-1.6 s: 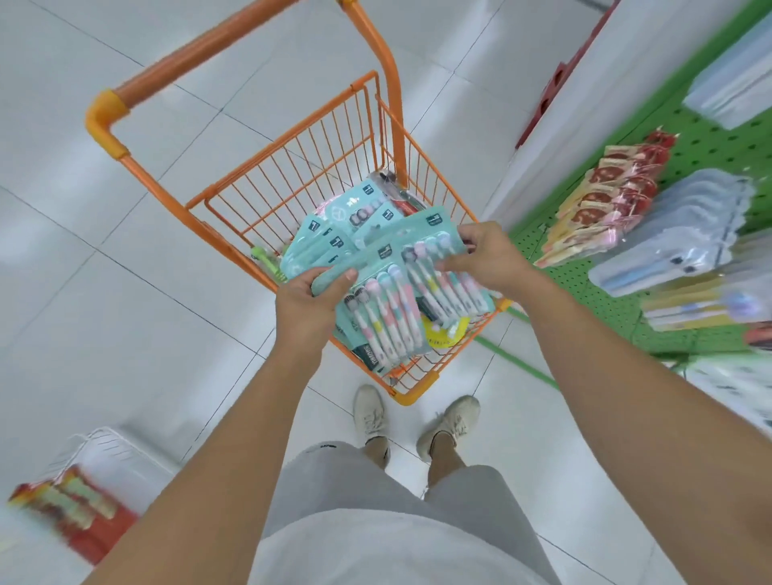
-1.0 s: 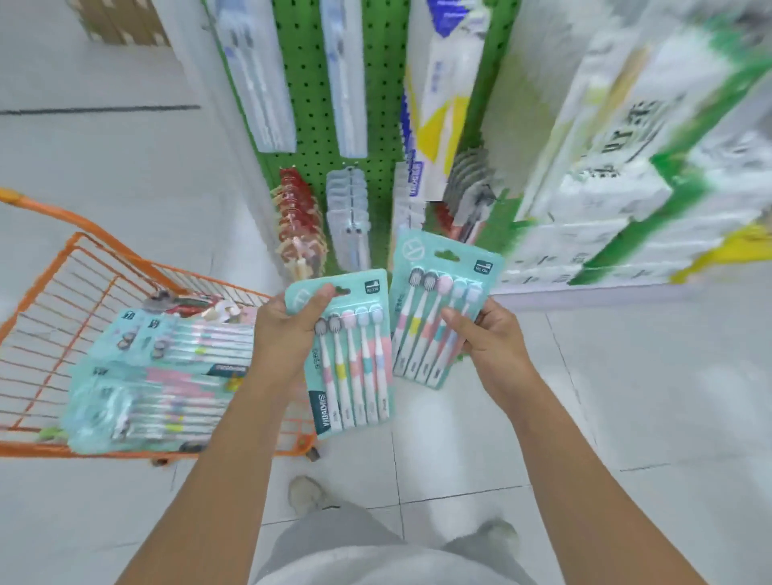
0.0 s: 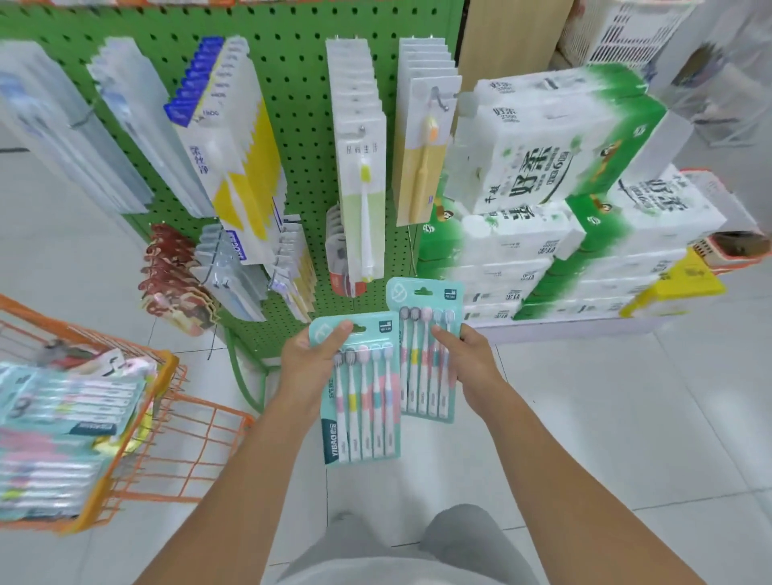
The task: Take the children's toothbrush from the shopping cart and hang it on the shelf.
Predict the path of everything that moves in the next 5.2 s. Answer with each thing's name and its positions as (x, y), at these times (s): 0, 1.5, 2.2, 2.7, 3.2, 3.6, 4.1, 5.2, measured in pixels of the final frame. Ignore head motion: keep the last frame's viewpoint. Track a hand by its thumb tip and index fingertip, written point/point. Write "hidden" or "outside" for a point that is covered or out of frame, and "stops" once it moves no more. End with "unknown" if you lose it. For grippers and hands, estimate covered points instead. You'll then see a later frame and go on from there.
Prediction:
teal toothbrush multipack: (426, 350) (441, 224) (441, 224) hidden hidden hidden hidden hidden
teal toothbrush multipack: (359, 388) (413, 356) (408, 311) (405, 257) stops
teal toothbrush multipack: (78, 402) (78, 402) (78, 402) (78, 402) (78, 402) (78, 402) (78, 409) (73, 365)
teal toothbrush multipack: (42, 485) (42, 485) (42, 485) (42, 485) (42, 485) (42, 485) (42, 485) outside
left hand: (352, 322)/(349, 327) (411, 295)/(412, 297) (389, 317)/(385, 316) (378, 319)/(380, 319) (328, 354)/(331, 356) (56, 511)/(52, 512) outside outside
right hand: (434, 327)/(429, 327) (451, 284)/(429, 299) (432, 280)/(430, 271) (423, 233)/(445, 241) (417, 323)/(425, 331) (143, 480)/(149, 481) (33, 423)/(58, 389) (19, 379)/(26, 374)

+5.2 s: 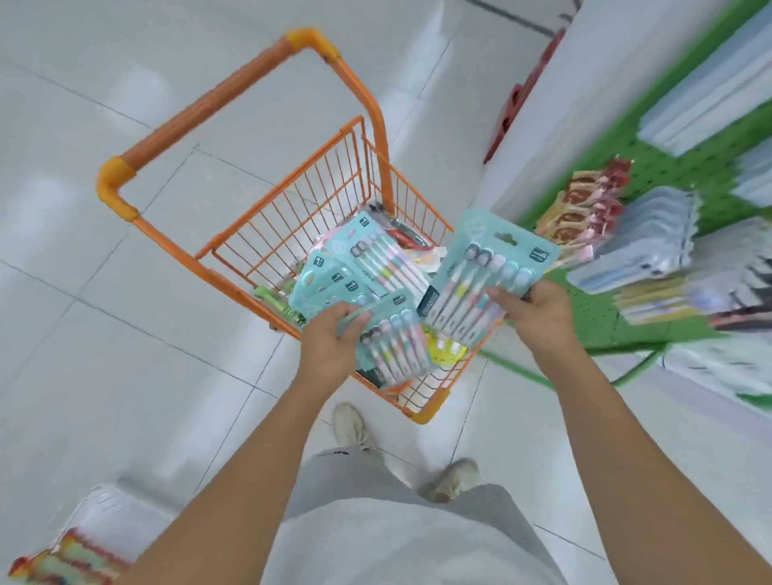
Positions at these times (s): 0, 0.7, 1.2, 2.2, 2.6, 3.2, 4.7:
teal toothbrush multipack: (482, 280) outside outside outside outside outside hidden
teal toothbrush multipack: (391, 341) (716, 509) (765, 456) (770, 441) outside outside hidden
left hand: (368, 309)/(366, 321) outside outside outside outside outside (505, 436)/(504, 438)
right hand: (489, 292)/(490, 287) outside outside outside outside outside (561, 403)/(565, 408)

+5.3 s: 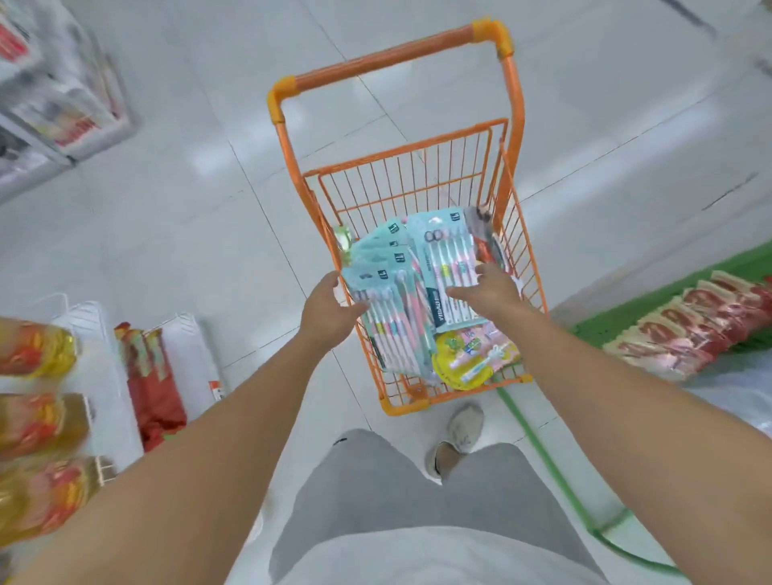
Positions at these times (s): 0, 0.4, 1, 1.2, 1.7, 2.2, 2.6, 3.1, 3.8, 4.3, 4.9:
teal toothbrush multipack: (449, 268) (446, 271) (495, 247) (509, 246) (537, 395) outside outside outside outside outside hidden
teal toothbrush multipack: (391, 321) (393, 321) (385, 271) (397, 290) (482, 346) outside outside outside outside outside outside
left hand: (369, 297)/(342, 270) (390, 299)/(369, 272) (368, 257)/(361, 244) (383, 242)/(381, 232) (504, 307)/(509, 311) outside outside outside outside outside outside
right hand: (446, 286)/(478, 267) (439, 276)/(471, 267) (488, 266)/(492, 257) (511, 276)/(508, 268) (542, 399)/(544, 380) outside outside outside outside outside outside

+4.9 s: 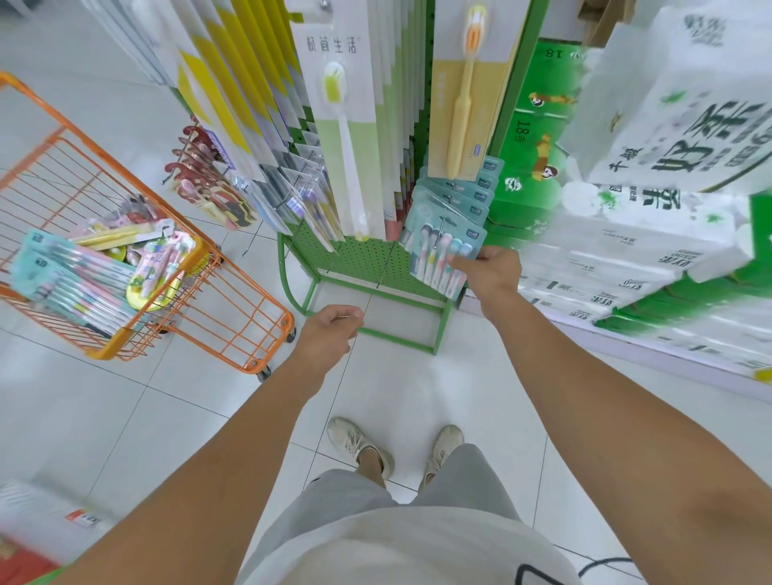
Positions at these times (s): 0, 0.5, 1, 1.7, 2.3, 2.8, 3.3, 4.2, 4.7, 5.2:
teal toothbrush multipack: (72, 298) (72, 298) (72, 298) (72, 298) (65, 280) (20, 262) (54, 273) (313, 354) (398, 327) (433, 302)
teal toothbrush multipack: (78, 259) (78, 259) (78, 259) (78, 259) (78, 259) (85, 250) (123, 268) (315, 308) (332, 301) (351, 334)
left hand: (359, 316)/(362, 314) (356, 320)/(360, 319) (242, 318)/(246, 317) outside outside outside outside/(23, 241) (268, 292)/(279, 296) (311, 301)/(305, 303) (346, 330)/(342, 328)
right hand: (446, 259)/(460, 256) (440, 249)/(462, 259) (312, 330)/(326, 329) (25, 290)/(53, 273) (47, 267)/(51, 259) (8, 231)/(15, 228) (47, 233)/(57, 227) (335, 321)/(342, 313) (419, 307)/(423, 291) (446, 288)/(448, 271)

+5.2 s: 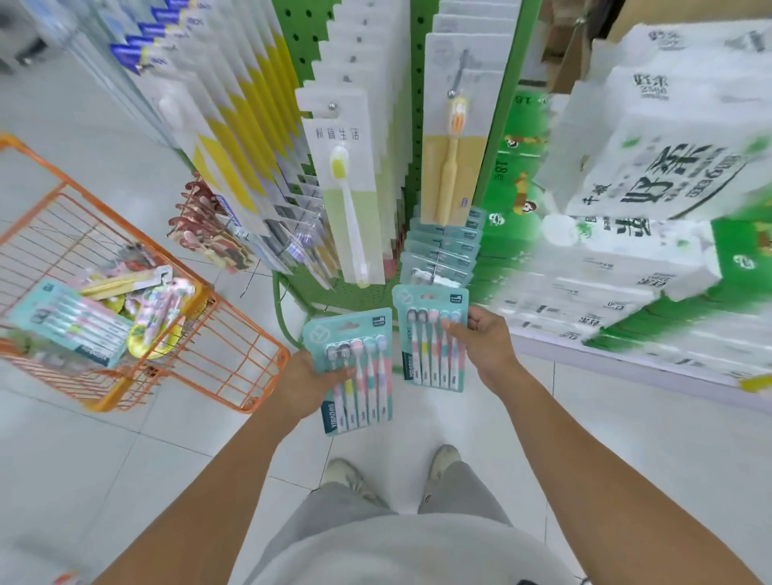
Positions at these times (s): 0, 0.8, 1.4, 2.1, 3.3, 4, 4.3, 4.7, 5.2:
teal toothbrush multipack: (432, 338) (431, 317) (426, 296) hidden hidden hidden hidden hidden hidden
teal toothbrush multipack: (352, 370) (357, 361) (399, 359) (431, 314) hidden hidden hidden hidden hidden
teal toothbrush multipack: (72, 322) (72, 322) (72, 322) (72, 322) (72, 322) (102, 329) (84, 330) (35, 337) (2, 347)
yellow single toothbrush pack: (125, 283) (125, 283) (125, 283) (125, 283) (125, 283) (125, 283) (125, 283) (105, 285) (132, 304)
left hand: (350, 371)/(346, 369) (349, 364)/(349, 360) (393, 365)/(394, 349) (375, 344)/(367, 338) outside (4, 341)/(11, 344) (11, 321)/(5, 328) outside outside
right hand: (443, 324)/(444, 309) (443, 310)/(444, 299) (447, 350)/(444, 322) (436, 311)/(441, 304) (48, 391)/(60, 387) (66, 326)/(96, 303) (69, 318)/(76, 324) (71, 290)/(90, 275) (81, 319)/(109, 306)

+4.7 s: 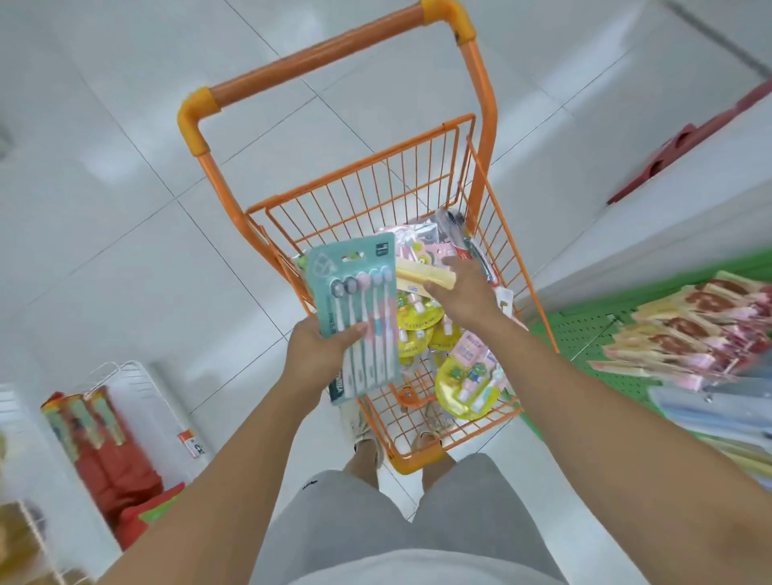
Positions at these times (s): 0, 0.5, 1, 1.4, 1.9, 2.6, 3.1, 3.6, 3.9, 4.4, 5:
teal toothbrush multipack: (356, 317) (319, 317) (334, 314) (496, 373) outside hidden hidden outside outside outside outside
yellow single toothbrush pack: (437, 279) (452, 320) (457, 336) (672, 444) outside hidden hidden hidden hidden hidden hidden
left hand: (365, 326)/(359, 316) (329, 324)/(322, 313) (348, 325)/(341, 312) (500, 373)/(501, 353) outside unknown
right hand: (426, 287)/(439, 266) (409, 321)/(433, 312) (434, 332)/(493, 342) (662, 486)/(651, 449) outside unknown

